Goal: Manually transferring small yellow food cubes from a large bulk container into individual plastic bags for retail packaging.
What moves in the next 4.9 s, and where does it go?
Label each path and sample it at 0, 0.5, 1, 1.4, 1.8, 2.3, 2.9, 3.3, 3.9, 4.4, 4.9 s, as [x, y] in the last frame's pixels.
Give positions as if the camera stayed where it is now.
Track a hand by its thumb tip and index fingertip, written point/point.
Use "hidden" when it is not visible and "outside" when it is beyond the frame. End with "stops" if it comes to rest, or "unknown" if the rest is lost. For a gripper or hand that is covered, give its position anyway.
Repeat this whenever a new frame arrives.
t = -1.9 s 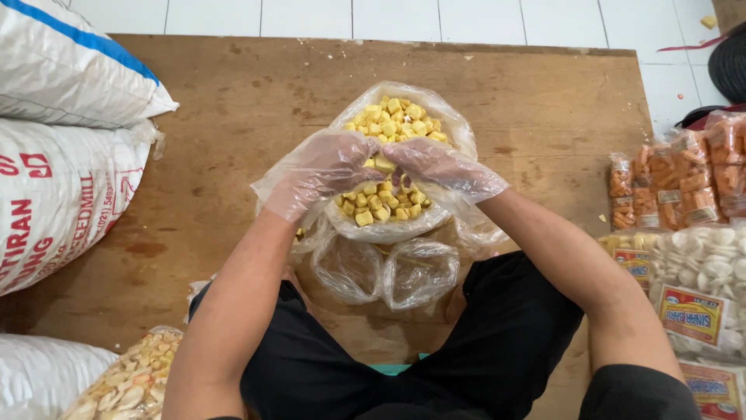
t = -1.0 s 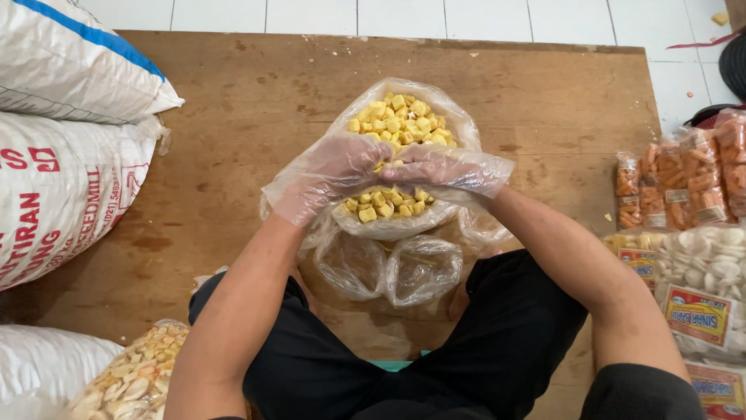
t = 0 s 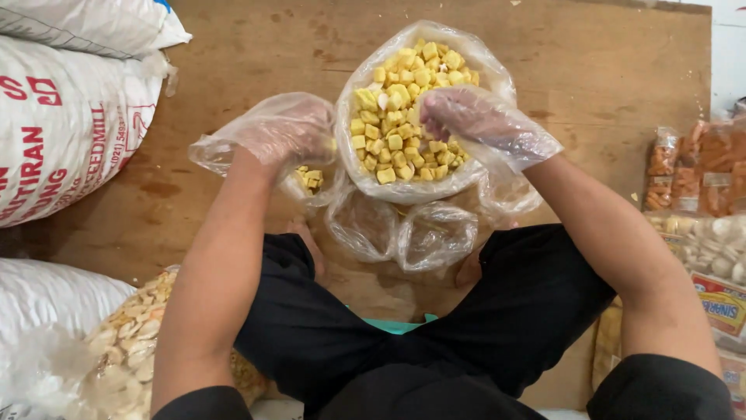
yellow food cube: hidden hidden hidden hidden hidden [416, 122] [419, 117] [406, 112] [403, 106] [405, 109] [401, 116]
left hand: [321, 148]/[326, 151] [318, 136]/[339, 142] [371, 135]/[369, 142] [388, 128]/[389, 138] [398, 125]/[388, 131] [436, 128]/[407, 128] [432, 119]/[401, 126] [428, 125]/[395, 128] [421, 115]/[389, 122] [425, 117]/[391, 120] [425, 135]/[386, 121]
right hand: [422, 94]/[424, 121] [465, 114]/[452, 121] [445, 148]/[432, 133] [451, 147]/[452, 130] [411, 141]/[418, 128] [416, 121]/[409, 120] [421, 110]/[408, 103] [429, 88]/[433, 63] [422, 103]/[447, 71] [430, 100]/[458, 69] [423, 103]/[454, 73]

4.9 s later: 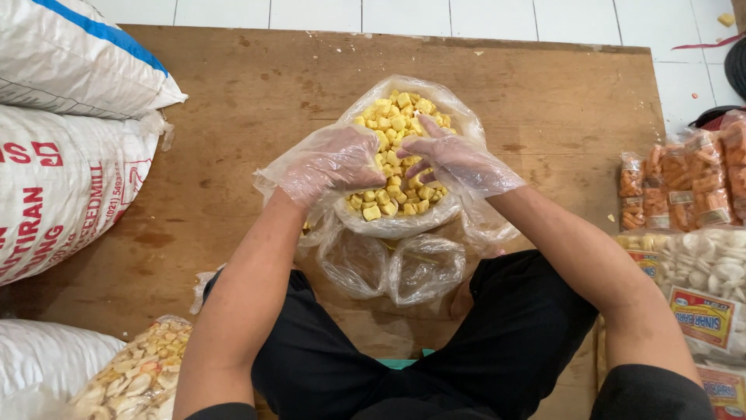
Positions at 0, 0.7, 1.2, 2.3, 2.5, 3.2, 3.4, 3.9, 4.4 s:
large white round cracker: hidden hidden hidden hidden hidden [408, 178] [412, 170] [400, 144] [395, 136]
left hand: [401, 176]/[367, 165] [383, 180]/[364, 166] [358, 167]/[364, 171] [313, 176]/[320, 179] [339, 176]/[353, 183] [343, 172]/[347, 184] [349, 158]/[354, 161] [411, 163]/[403, 151] [393, 142]/[394, 149]
right hand: [397, 148]/[424, 121] [403, 133]/[435, 93] [404, 135]/[427, 71] [418, 178]/[413, 177] [415, 190]/[422, 190] [404, 179]/[417, 179] [414, 167]/[425, 165] [402, 146]/[414, 149] [435, 140]/[429, 96]

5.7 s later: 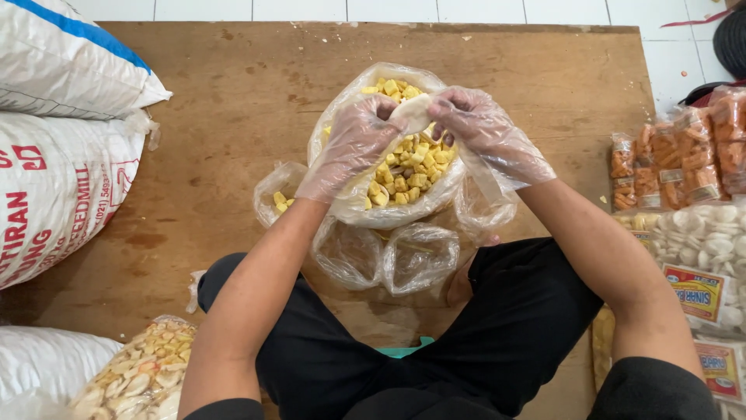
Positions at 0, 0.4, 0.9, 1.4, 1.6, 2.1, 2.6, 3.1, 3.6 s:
large white round cracker: [411, 113] [413, 111] [409, 109] [403, 114] [407, 114] [406, 125] [405, 111] [407, 114] [407, 128]
left hand: [412, 114]/[405, 121] [411, 114]/[411, 116] [409, 113]/[404, 117] [402, 124]/[401, 117] [412, 118]/[404, 113] [410, 115]/[408, 109] [412, 124]/[396, 86] [422, 130]/[407, 95] [432, 151]/[411, 105]
right hand: [425, 108]/[431, 115] [412, 128]/[414, 130] [407, 123]/[414, 118] [416, 123]/[419, 84] [415, 126]/[417, 115] [404, 152]/[409, 147] [402, 125]/[406, 134] [405, 123]/[402, 125] [401, 121]/[402, 128]

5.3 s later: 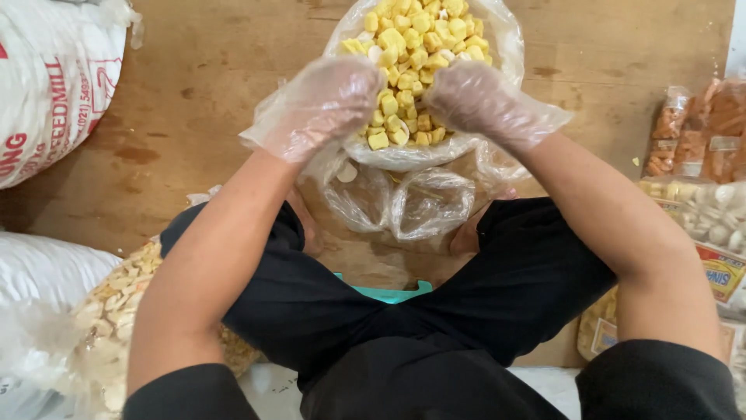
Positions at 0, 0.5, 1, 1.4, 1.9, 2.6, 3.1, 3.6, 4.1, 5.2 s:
left hand: [345, 73]/[356, 65] [355, 59]/[346, 49] [362, 44]/[358, 46] [371, 139]/[366, 143] [346, 161]/[344, 167] [358, 134]/[355, 146] [355, 120]/[355, 138] [408, 117]/[407, 99] [413, 114]/[407, 75] [385, 93]/[370, 106]
right hand: [429, 100]/[438, 100] [437, 93]/[420, 70] [427, 86]/[429, 79] [430, 85]/[430, 75] [431, 90]/[455, 99] [395, 124]/[422, 130] [412, 106]/[422, 104] [407, 117]/[412, 101] [402, 129]/[412, 123] [395, 109]/[413, 110]

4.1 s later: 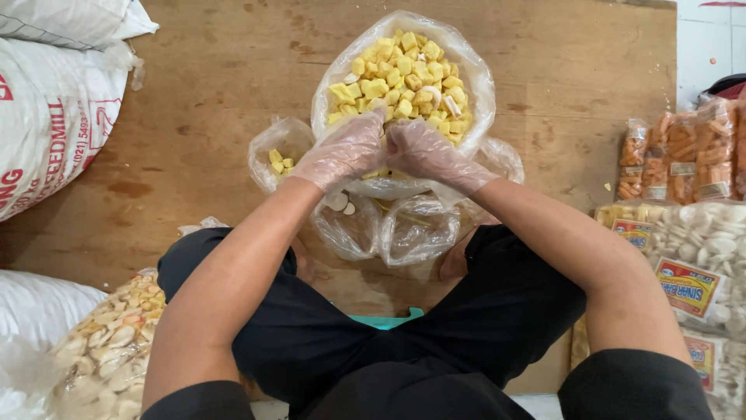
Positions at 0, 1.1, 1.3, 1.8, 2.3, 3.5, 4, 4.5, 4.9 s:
brown-rimmed round cracker: hidden [377, 123] [377, 160] [343, 228] [331, 216] stops
white round cracker: [431, 96] [431, 96] [431, 96] [431, 96] [431, 96] [431, 96] [429, 87] [426, 78] [382, 131]
left hand: [397, 144]/[391, 110] [370, 126]/[357, 138] [360, 168]/[350, 165] [346, 227]/[343, 221] [337, 172]/[351, 178] [354, 225]/[331, 209] [364, 183]/[353, 181] [351, 158]/[350, 160] [384, 127]/[367, 147]
right hand: [388, 158]/[397, 153] [380, 140]/[396, 141] [395, 128]/[402, 124] [468, 83]/[467, 89] [450, 110]/[446, 109] [437, 77]/[438, 74] [440, 94]/[451, 111] [435, 70]/[448, 64] [377, 141]/[386, 136]

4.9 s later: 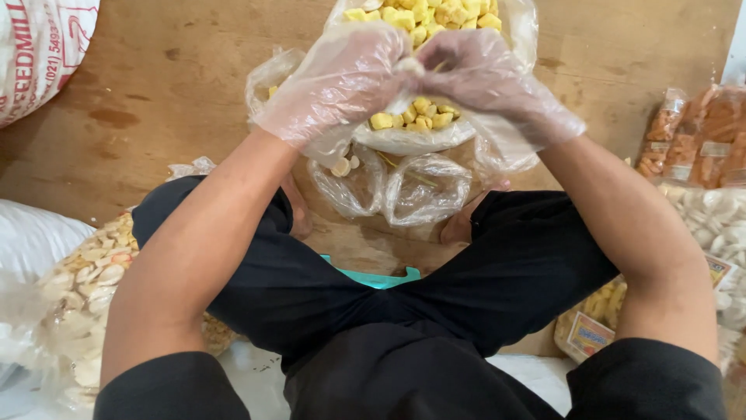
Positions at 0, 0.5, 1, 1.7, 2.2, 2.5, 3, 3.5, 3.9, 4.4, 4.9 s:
white round cracker: [408, 70] [354, 176] stops
yellow food cube: hidden hidden hidden [412, 70] [393, 64] [312, 87] hidden hidden hidden hidden hidden
yellow food cube: hidden hidden hidden hidden hidden hidden hidden [440, 45] [432, 58] [310, 91] hidden
left hand: [415, 63]/[391, 87] [350, 166]/[366, 167] [356, 91]/[368, 90] [386, 82]/[387, 54] [402, 65]/[380, 75] [299, 71]/[307, 88] [314, 69]/[324, 81] [385, 65]/[395, 33] [440, 58]/[412, 50] [291, 110]/[285, 104] [299, 79]/[311, 89]
right hand: [403, 80]/[413, 76] [460, 33]/[461, 35] [446, 92]/[454, 89] [415, 78]/[425, 73] [408, 65]/[408, 68] [466, 113]/[438, 97] [457, 89]/[474, 105] [449, 50]/[444, 54] [445, 58]/[443, 65] [458, 98]/[458, 83] [453, 100]/[465, 91]

